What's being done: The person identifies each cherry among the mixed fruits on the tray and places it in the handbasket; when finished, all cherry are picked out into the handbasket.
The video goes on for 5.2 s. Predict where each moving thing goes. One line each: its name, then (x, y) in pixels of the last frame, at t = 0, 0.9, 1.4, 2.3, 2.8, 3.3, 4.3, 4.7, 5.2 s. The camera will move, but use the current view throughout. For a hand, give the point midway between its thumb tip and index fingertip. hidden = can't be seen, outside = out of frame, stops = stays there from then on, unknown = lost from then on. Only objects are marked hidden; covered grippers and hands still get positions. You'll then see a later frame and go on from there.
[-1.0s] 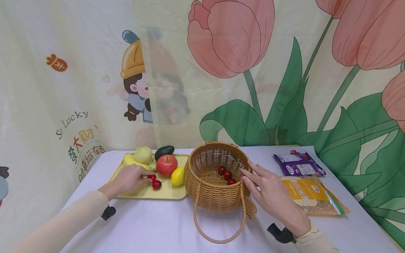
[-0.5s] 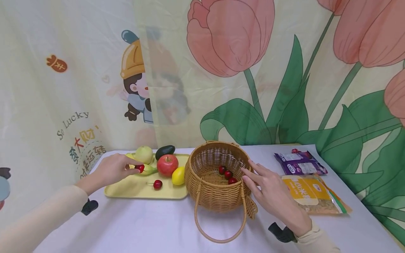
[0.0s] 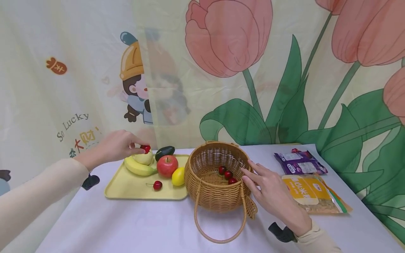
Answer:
bright red cherry: (147, 149) (222, 145) (233, 160) (233, 174) (213, 181) stops
left hand: (145, 151) (222, 146) (234, 162) (234, 174) (235, 173) (234, 173) (213, 143) (164, 157) (150, 182)

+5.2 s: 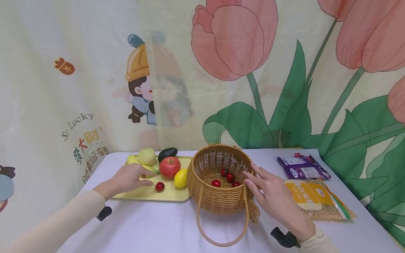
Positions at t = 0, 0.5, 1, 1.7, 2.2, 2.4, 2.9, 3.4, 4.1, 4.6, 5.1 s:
dark red cherry with stem: (159, 186) (161, 186) (160, 186) (160, 185) (148, 172) (151, 158) (198, 142) (235, 158) (238, 177) hidden hidden
left hand: (153, 182) (161, 187) (161, 188) (160, 187) (148, 174) (152, 161) (198, 145) (236, 160) (238, 178) stops

